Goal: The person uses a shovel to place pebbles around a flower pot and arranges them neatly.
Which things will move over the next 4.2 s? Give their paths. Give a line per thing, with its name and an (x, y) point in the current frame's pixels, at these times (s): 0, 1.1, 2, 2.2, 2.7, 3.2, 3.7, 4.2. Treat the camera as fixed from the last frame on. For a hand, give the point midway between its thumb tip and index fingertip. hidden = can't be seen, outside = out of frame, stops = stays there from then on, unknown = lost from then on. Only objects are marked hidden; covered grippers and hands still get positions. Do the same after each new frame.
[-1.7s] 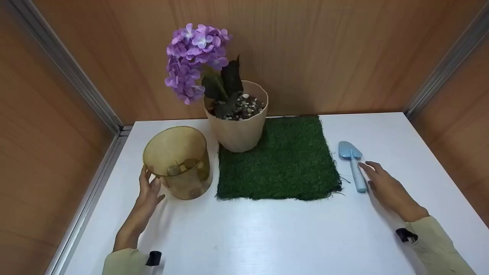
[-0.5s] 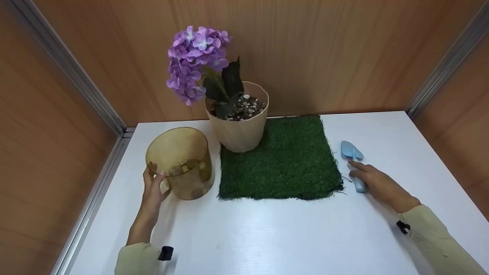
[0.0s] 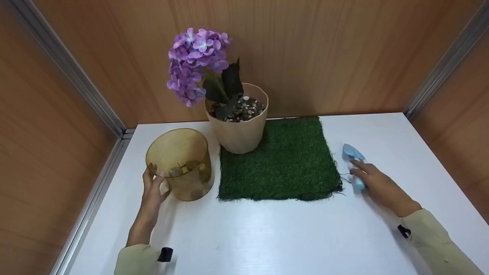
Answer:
translucent amber plastic container: hidden (180, 164) (180, 165) (180, 167) (180, 170) (180, 173) (180, 178) (181, 185)

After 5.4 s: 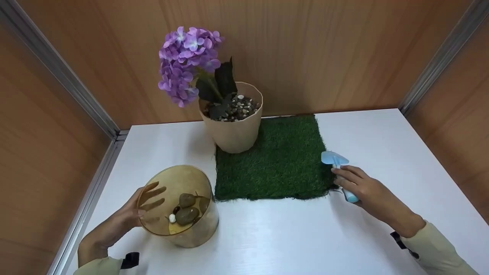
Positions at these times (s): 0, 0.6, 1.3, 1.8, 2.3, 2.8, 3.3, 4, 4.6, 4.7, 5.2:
translucent amber plastic container: (178, 205) (186, 211) (195, 214) (206, 215) (212, 215) (216, 216) (220, 216) (226, 216) (237, 215) (240, 215) (246, 213)
small light blue shovel: (338, 169) (333, 172) (327, 179) (328, 188) (329, 191) (330, 189) (333, 188) (333, 184) (337, 183) (339, 182) (343, 178)
glossy dark red pebble: hidden hidden (196, 244) (205, 246) (209, 246) (212, 247) (215, 247) (219, 247) (228, 245) (230, 244) (235, 242)
small oval white pebble: (172, 218) (179, 224) (188, 225) (198, 226) (202, 225) (204, 225) (207, 226) (210, 226) (219, 224) (221, 224) (226, 223)
left hand: (148, 198) (154, 202) (165, 203) (177, 203) (182, 203) (187, 203) (191, 205) (196, 205) (207, 202) (209, 202) (215, 200)
right hand: (338, 190) (333, 194) (325, 197) (322, 203) (323, 201) (331, 189) (335, 182) (338, 176) (344, 174) (346, 174) (353, 170)

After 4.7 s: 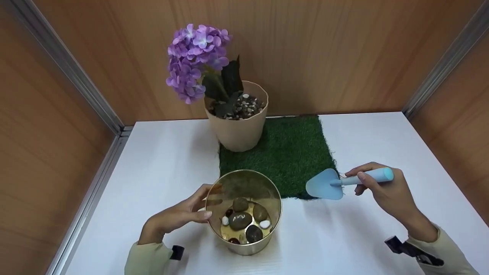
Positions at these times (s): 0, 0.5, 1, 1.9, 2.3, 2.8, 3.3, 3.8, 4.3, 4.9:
translucent amber plastic container: (244, 212) (251, 211) (260, 209) (274, 207) (279, 206) (283, 206) stops
small light blue shovel: (344, 182) (348, 178) (352, 176) (326, 183) (305, 189) (293, 195) (285, 207) (282, 212) (280, 210) (280, 207)
glossy dark red pebble: (234, 241) (239, 239) (247, 237) hidden hidden hidden hidden hidden hidden hidden
small oval white pebble: (225, 221) (231, 219) (238, 218) (250, 216) (254, 215) stops
left hand: (213, 198) (220, 197) (229, 196) (244, 195) (248, 194) (252, 193) (253, 192) (253, 186) stops
right hand: (351, 174) (359, 171) (367, 168) (339, 176) (309, 184) (291, 195) (279, 207) (273, 213) (269, 210) (270, 204)

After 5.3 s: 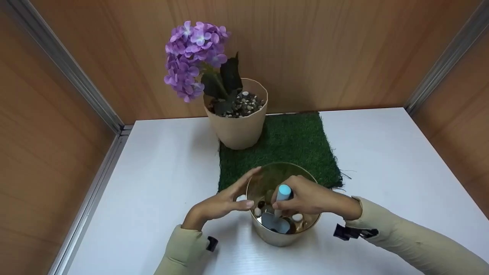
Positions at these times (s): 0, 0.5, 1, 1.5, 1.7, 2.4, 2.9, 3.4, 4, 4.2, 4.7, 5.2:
small light blue shovel: (279, 211) (282, 209) (288, 204) (293, 201) (294, 201) (298, 199) (301, 196) (310, 181) (326, 147) (328, 141) (318, 145) (306, 148)
glossy dark red pebble: hidden hidden hidden (270, 227) (270, 226) (271, 224) (273, 220) (281, 198) (293, 157) (295, 150) (288, 152) (278, 152)
right hand: (270, 207) (274, 201) (281, 193) (292, 185) (294, 183) (303, 181) (308, 177) (320, 160) (339, 132) (341, 128) (329, 133) (317, 138)

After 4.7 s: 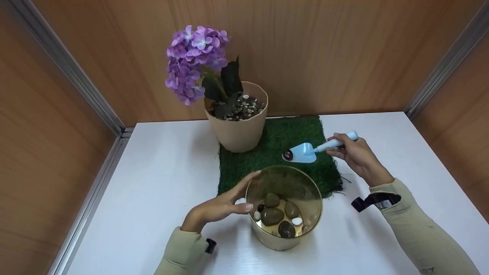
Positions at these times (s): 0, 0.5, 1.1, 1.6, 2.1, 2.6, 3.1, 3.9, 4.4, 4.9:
small light blue shovel: (318, 149) (306, 152) (296, 150) (291, 147) (293, 143) (311, 143) (325, 147) (332, 154) (316, 170) (302, 178)
glossy dark red pebble: (287, 155) (278, 155) (269, 152) (264, 149) stops
right hand: (329, 137) (317, 142) (304, 141) (298, 140) (298, 138) (322, 137) (341, 140) (350, 145) (331, 158) (310, 171)

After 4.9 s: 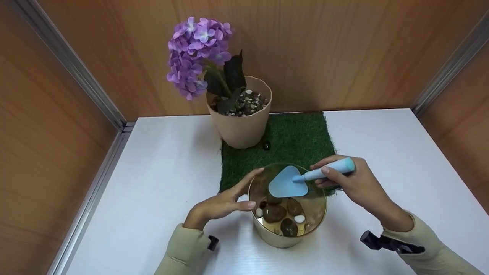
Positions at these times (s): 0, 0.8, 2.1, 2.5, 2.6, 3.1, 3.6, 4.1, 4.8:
small light blue shovel: (306, 176) (282, 192) (273, 210) (273, 201) (270, 203) (268, 202) (266, 207) (275, 213) (281, 214)
right hand: (314, 169) (276, 192) (263, 211) (264, 202) (262, 203) (260, 209) (258, 209) (264, 213) (272, 210)

